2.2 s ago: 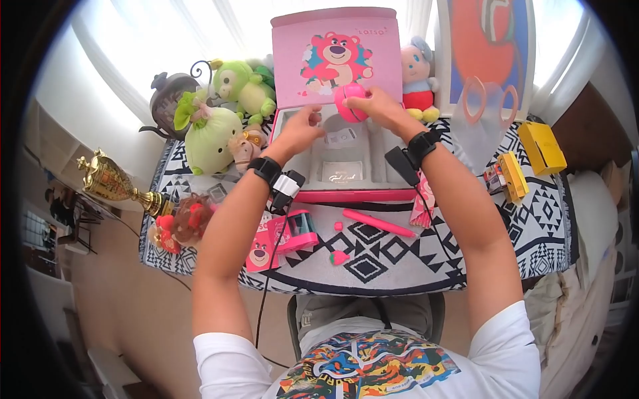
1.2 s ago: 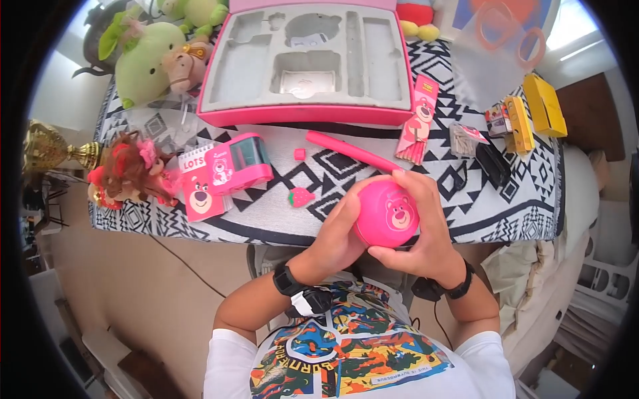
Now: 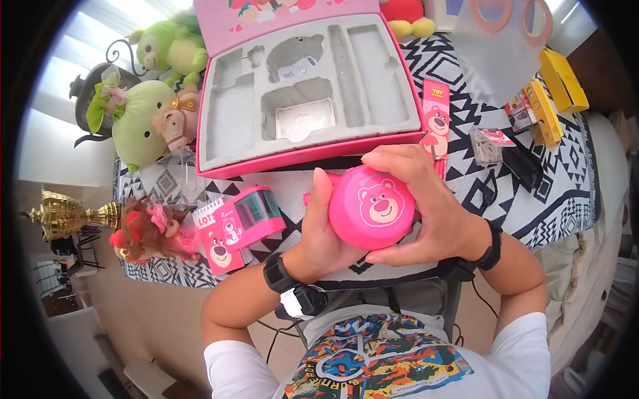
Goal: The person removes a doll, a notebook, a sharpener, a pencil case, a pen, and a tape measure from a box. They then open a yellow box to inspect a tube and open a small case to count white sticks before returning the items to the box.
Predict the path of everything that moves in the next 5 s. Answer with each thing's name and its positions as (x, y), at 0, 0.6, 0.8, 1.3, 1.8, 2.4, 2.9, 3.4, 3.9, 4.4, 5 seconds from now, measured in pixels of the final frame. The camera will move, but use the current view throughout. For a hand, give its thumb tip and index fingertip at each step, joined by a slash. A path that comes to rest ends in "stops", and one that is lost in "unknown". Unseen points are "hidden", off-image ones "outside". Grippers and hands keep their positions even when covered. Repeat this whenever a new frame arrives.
round pink desk vacuum with bear face: (372, 206) (370, 204) (376, 204) (400, 194) (423, 164) (396, 203) (377, 217) (374, 216) (366, 216) stops
round pink base cap of the desk vacuum: (336, 212) (337, 215) (335, 217) (358, 217) (364, 216) (351, 218) (338, 223) (335, 223) (338, 206) (332, 213) (331, 215)
left hand: (300, 165)/(386, 165) (304, 161)/(387, 159) (308, 159)/(389, 161) (311, 160)/(396, 173) (311, 163)/(399, 180) (318, 168)/(392, 168) (299, 170)/(386, 167) (302, 176)/(381, 163) (306, 204)/(372, 164) (307, 232)/(361, 161) (314, 242)/(357, 161)
right hand: (373, 250)/(369, 160) (369, 256)/(367, 157) (373, 253)/(376, 157) (406, 269)/(408, 122) (486, 183)/(407, 113) (410, 267)/(407, 135) (382, 261)/(386, 175) (384, 259)/(374, 177) (387, 249)/(353, 215) (389, 232)/(356, 227) (381, 228)/(353, 226)

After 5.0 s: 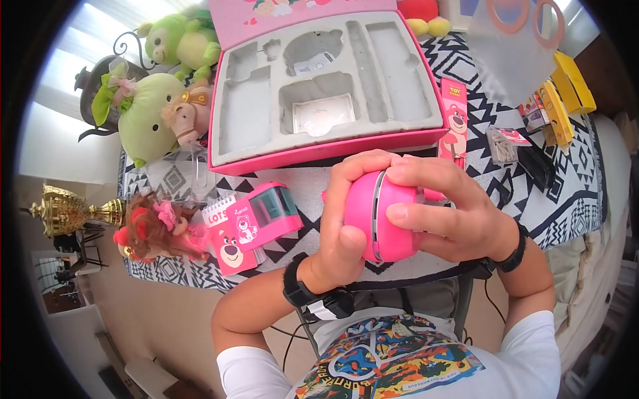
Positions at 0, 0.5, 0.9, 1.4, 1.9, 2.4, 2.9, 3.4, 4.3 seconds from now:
round pink desk vacuum with bear face: (393, 215) (393, 218) (394, 215) (399, 218) (406, 227) (399, 217) (401, 220) (419, 112) (303, 46)
round pink base cap of the desk vacuum: (359, 211) (360, 215) (360, 212) (364, 219) (370, 228) (365, 211) (368, 211) (362, 126) (294, 64)
left hand: (349, 239)/(385, 156) (355, 247)/(378, 155) (372, 252)/(373, 149) (397, 276)/(376, 162) (398, 317)/(377, 166) (375, 263)/(390, 155) (362, 265)/(398, 161) (359, 248)/(388, 145) (409, 192)/(391, 156)
right hand: (407, 226)/(385, 223) (403, 242)/(387, 198) (400, 246)/(387, 189) (399, 256)/(393, 178) (401, 263)/(398, 189) (409, 229)/(390, 220) (411, 246)/(394, 212) (442, 187)/(367, 25) (327, 60)/(285, 34)

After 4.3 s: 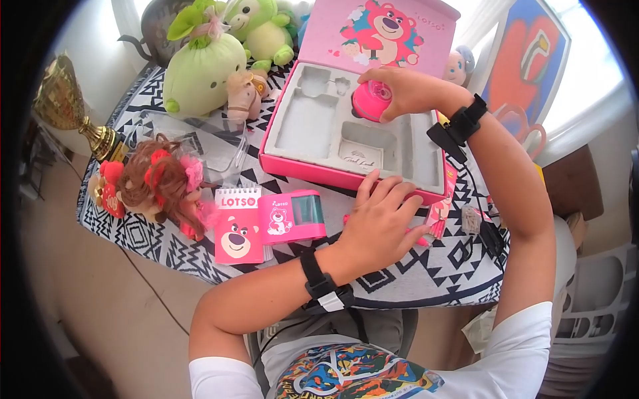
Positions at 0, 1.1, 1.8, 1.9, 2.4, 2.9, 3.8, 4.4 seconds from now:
left hand: (421, 229)/(416, 202) (420, 229)/(417, 200) (417, 230)/(417, 201) (416, 229)/(416, 200) (417, 228)/(417, 200) (413, 226)/(419, 203) (428, 292)/(437, 278) (445, 291)/(452, 277)
right hand: (387, 119)/(364, 82) (373, 113)/(361, 87) (377, 112)/(370, 89) (382, 118)/(375, 97) (385, 124)/(378, 105) (455, 146)/(455, 118) (521, 225)/(536, 212) (503, 218)/(518, 190)

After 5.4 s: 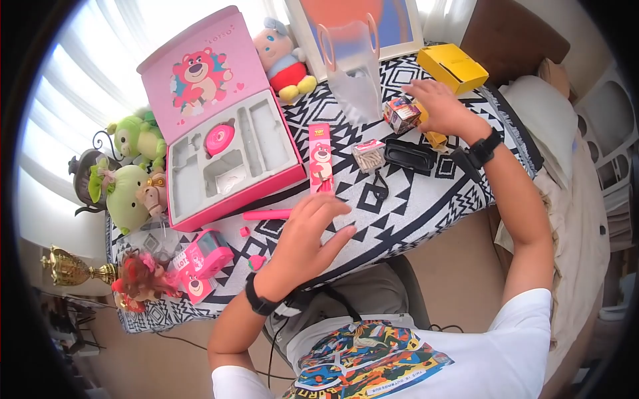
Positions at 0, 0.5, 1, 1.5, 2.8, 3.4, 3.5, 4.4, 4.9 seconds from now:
yellow floral box with a tube inside: (423, 114) (433, 113) (441, 113) stops
small multicolored printed box: (400, 115) (405, 104) (404, 53) (418, 74) (436, 104) (431, 122) (430, 126) (354, 23) (355, 59)
left hand: (349, 232)/(346, 211) (374, 121)/(355, 77) (365, 95)/(350, 64) (411, 181)/(412, 176) (392, 297)/(391, 296) (399, 276)/(400, 269) (401, 281)/(403, 276) (406, 203)/(406, 172) (374, 172)/(367, 148)
right hand: (423, 130)/(404, 87) (414, 114)/(404, 88) (409, 71)/(409, 32) (418, 88)/(420, 55) (436, 103)/(436, 69) (435, 121)/(441, 75) (431, 131)/(440, 79) (363, 35)/(365, 12) (367, 57)/(358, 48)

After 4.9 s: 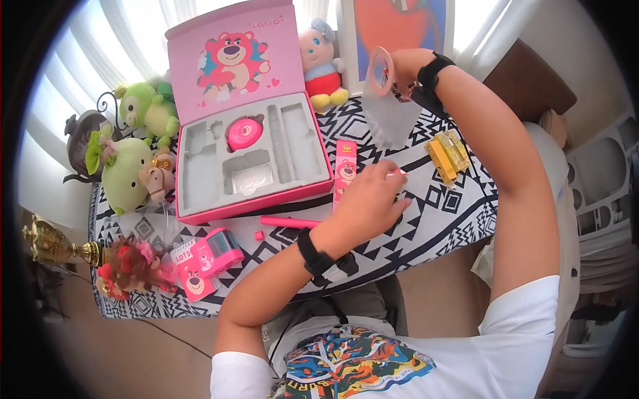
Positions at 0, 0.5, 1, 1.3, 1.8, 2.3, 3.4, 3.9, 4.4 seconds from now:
yellow floral box with a tube inside: (454, 151) (454, 151) (454, 151) (454, 151) (454, 151) (454, 151) (453, 150) (471, 155) (412, 194)
small multicolored printed box: (401, 90) hidden hidden hidden (394, 104) (394, 104) (394, 104) hidden hidden
left hand: (405, 202)/(402, 180) (361, 277)/(363, 256) (342, 302)/(344, 286) (334, 323)/(334, 311) (353, 314)/(360, 303) (389, 246)/(392, 232) (392, 238)/(397, 220) (406, 298)/(420, 277) (408, 397)/(415, 388)
right hand: (411, 90)/(404, 78) (403, 80)/(397, 68) (445, 74)/(445, 62) (396, 303)/(395, 299) (395, 320)/(392, 313) (444, 186)/(445, 174) (463, 162)/(474, 145) (479, 168)/(483, 158) (431, 230)/(433, 183)

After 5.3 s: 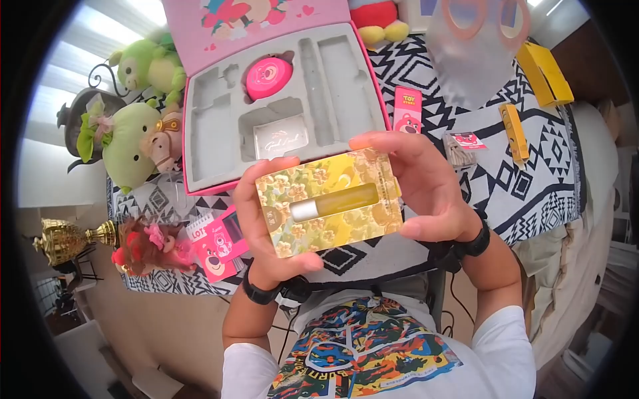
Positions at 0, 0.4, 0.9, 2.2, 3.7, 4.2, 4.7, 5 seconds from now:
yellow floral box with a tube inside: (329, 201) (352, 204) (363, 225) (354, 212) (345, 206) (345, 205) (346, 204) (346, 199)
left hand: (330, 271)/(257, 161) (352, 272)/(283, 163) (357, 239)/(344, 174) (355, 234)/(340, 173) (353, 227)/(322, 179) (348, 225)/(321, 177) (344, 226)/(324, 176) (341, 223)/(322, 167)
right hand: (396, 234)/(374, 134) (414, 189)/(387, 139) (388, 235)/(369, 192) (386, 207)/(398, 205) (371, 230)/(377, 190) (372, 225)/(375, 189) (372, 221)/(376, 190) (375, 210)/(374, 171)

